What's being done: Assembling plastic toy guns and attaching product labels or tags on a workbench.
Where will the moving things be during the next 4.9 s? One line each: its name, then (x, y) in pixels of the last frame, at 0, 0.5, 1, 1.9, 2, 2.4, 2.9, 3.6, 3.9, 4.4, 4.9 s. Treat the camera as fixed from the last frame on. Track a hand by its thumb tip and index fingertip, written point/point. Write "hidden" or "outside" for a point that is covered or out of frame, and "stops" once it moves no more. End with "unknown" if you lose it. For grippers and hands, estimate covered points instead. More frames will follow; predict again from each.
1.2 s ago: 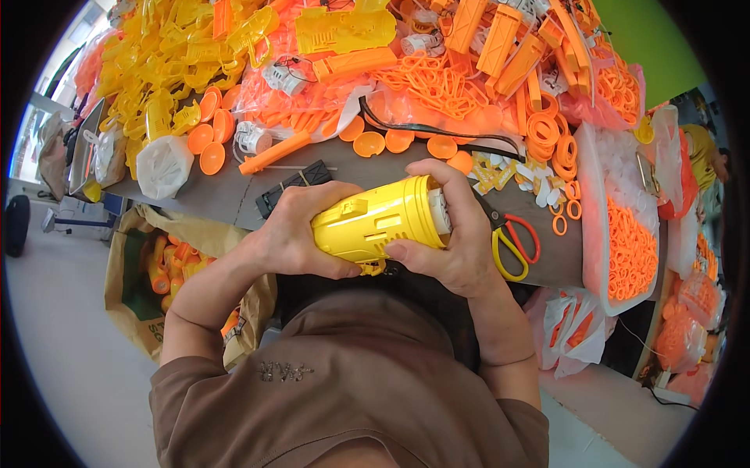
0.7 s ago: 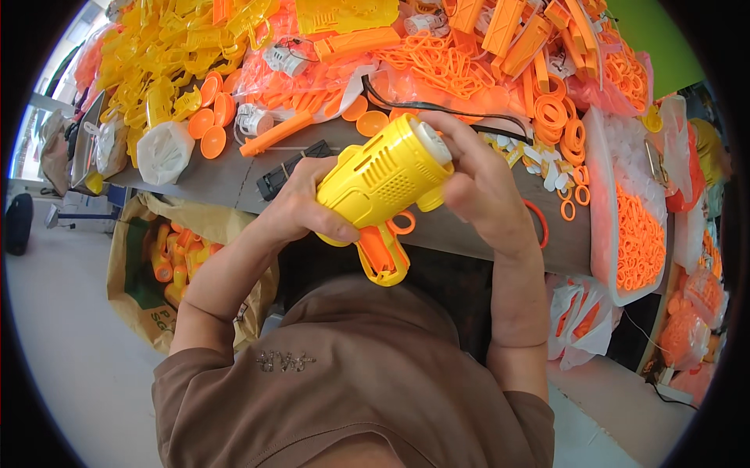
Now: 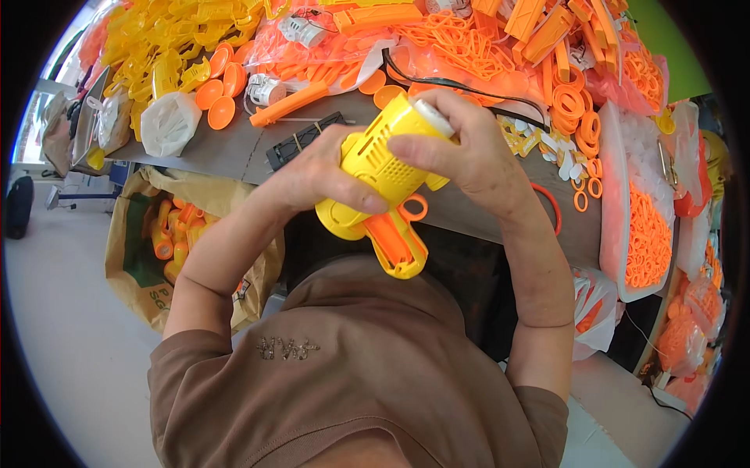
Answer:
yellow toy bubble gun: (377, 181) (362, 190) (328, 168) (309, 153) (313, 158) (322, 116) (317, 108) (335, 147) (335, 177) (351, 203) (362, 220)
orange round end cap: (465, 104) (465, 104) (465, 104) (465, 104) (465, 104) (465, 104) (436, 147) (421, 205) (410, 236) (407, 258) (406, 281)
left hand: (381, 215)/(409, 163) (348, 222)/(385, 161) (311, 184)/(348, 128) (286, 169)/(335, 114) (312, 188)/(331, 121) (317, 117)/(330, 89) (311, 103)/(323, 81) (326, 149)/(350, 118) (326, 187)/(353, 151) (353, 225)/(368, 178) (359, 257)/(380, 197)
right hand: (399, 147)/(405, 112) (381, 203)/(399, 167) (457, 182)/(444, 126) (404, 244)/(395, 182) (434, 201)/(407, 166) (479, 124)/(486, 106) (448, 165)/(450, 156) (421, 213)/(418, 175) (408, 247)/(404, 211) (409, 200)/(437, 139) (391, 223)/(406, 194)

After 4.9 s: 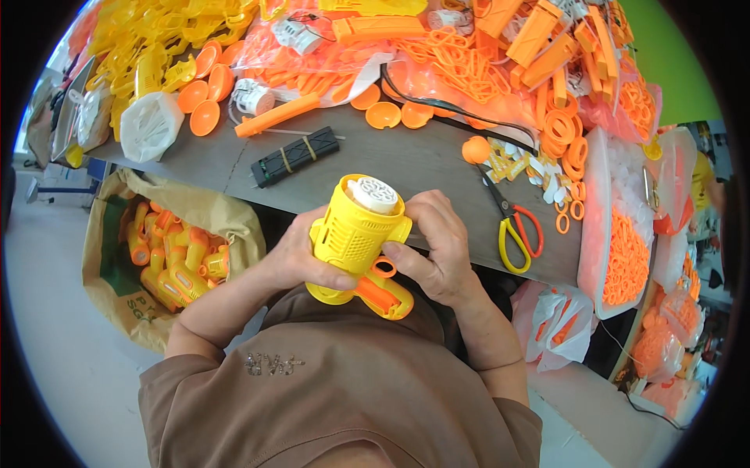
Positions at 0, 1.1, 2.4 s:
yellow toy bubble gun: (353, 243) (321, 218) (323, 214)
orange round end cap: (397, 308) (355, 265) (359, 262)
left hand: (350, 282)/(370, 219) (331, 207)/(339, 177) (335, 196)/(343, 167)
right hand: (383, 250)/(399, 219) (339, 91)/(341, 85) (342, 75)/(332, 61)

